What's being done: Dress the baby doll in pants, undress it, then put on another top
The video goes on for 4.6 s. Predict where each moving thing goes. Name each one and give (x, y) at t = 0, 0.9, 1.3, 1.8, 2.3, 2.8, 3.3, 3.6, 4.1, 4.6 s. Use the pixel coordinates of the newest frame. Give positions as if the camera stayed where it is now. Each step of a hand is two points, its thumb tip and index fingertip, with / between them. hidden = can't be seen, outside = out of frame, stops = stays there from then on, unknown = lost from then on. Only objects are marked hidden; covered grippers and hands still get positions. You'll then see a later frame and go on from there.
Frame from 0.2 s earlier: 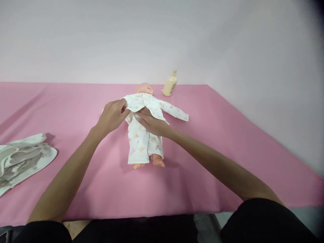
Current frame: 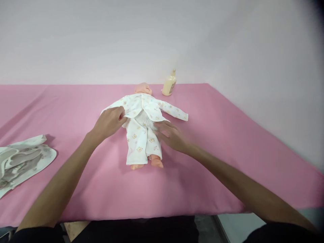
white patterned baby pants: (143, 140) (145, 136) (147, 135) (146, 134) (148, 136) stops
left hand: (123, 118)/(119, 121) (147, 155)/(149, 156) (146, 150)/(151, 149) (147, 153)/(155, 143) (154, 157)/(155, 150) (161, 152)/(161, 144) (152, 149)/(155, 152) (155, 151)/(158, 154) (153, 156)/(157, 156) (157, 150)/(162, 150)
right hand: (157, 130)/(153, 125) (163, 151)/(164, 156) (164, 146)/(165, 149) (166, 154)/(160, 146) (170, 153)/(166, 152) (168, 147)/(165, 151) (163, 156)/(164, 150) (163, 151)/(161, 152) (168, 155)/(167, 157) (168, 150)/(165, 154)

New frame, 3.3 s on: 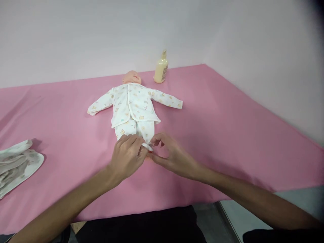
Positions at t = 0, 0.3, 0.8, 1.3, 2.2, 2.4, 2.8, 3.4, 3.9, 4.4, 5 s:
white patterned baby pants: (136, 129) (135, 129) (136, 132) (136, 131) (135, 131) (136, 131) (136, 131) (136, 134) (136, 136) stops
left hand: (139, 145)/(143, 147) (143, 147)/(146, 149) (140, 152)/(145, 152) (144, 146)/(150, 145) (143, 146)/(150, 146) (145, 145)/(151, 145) (144, 145)/(148, 153) (141, 154)/(145, 148) (135, 160)/(138, 160) (136, 160)/(141, 151) (135, 162)/(143, 149)
right hand: (150, 152)/(152, 145) (152, 146)/(150, 147) (156, 150)/(155, 152) (155, 145)/(153, 149) (147, 153)/(149, 151) (151, 150)/(152, 151) (154, 150)/(159, 157) (158, 153)/(157, 156) (157, 157)/(158, 156) (162, 163)/(158, 160) (160, 159)/(157, 159)

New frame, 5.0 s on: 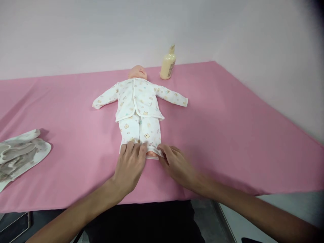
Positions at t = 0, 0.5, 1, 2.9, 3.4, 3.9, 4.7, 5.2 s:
white patterned baby pants: (141, 132) (140, 136) (138, 134) (140, 140) stops
left hand: (137, 155)/(146, 143) (126, 160)/(126, 149) (122, 160)/(123, 158) (115, 153)/(117, 153) (121, 105)/(123, 103) unknown
right hand: (162, 154)/(159, 154) (164, 159)/(166, 160) (144, 155)/(144, 158) (157, 149)/(158, 146) unknown

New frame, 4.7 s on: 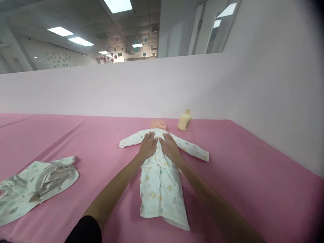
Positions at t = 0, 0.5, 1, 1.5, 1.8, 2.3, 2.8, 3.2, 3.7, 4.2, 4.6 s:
left hand: (157, 138)/(154, 133) (125, 146)/(124, 142) (117, 142)/(118, 138) (121, 140)/(119, 141) (122, 141)/(118, 144) (119, 137)/(116, 140) (118, 140)/(116, 140) (119, 138)/(117, 139) (153, 129)/(154, 130) (155, 133)/(155, 135) (156, 133)/(156, 134)
right hand: (160, 139)/(162, 134) (161, 138)/(163, 134) (162, 138)/(164, 133) (162, 138)/(163, 134) (162, 138)/(163, 134) (162, 138)/(163, 134) (162, 138)/(164, 134) (161, 138)/(163, 134) (157, 129)/(159, 130) (160, 132)/(158, 132) (158, 130)/(161, 132)

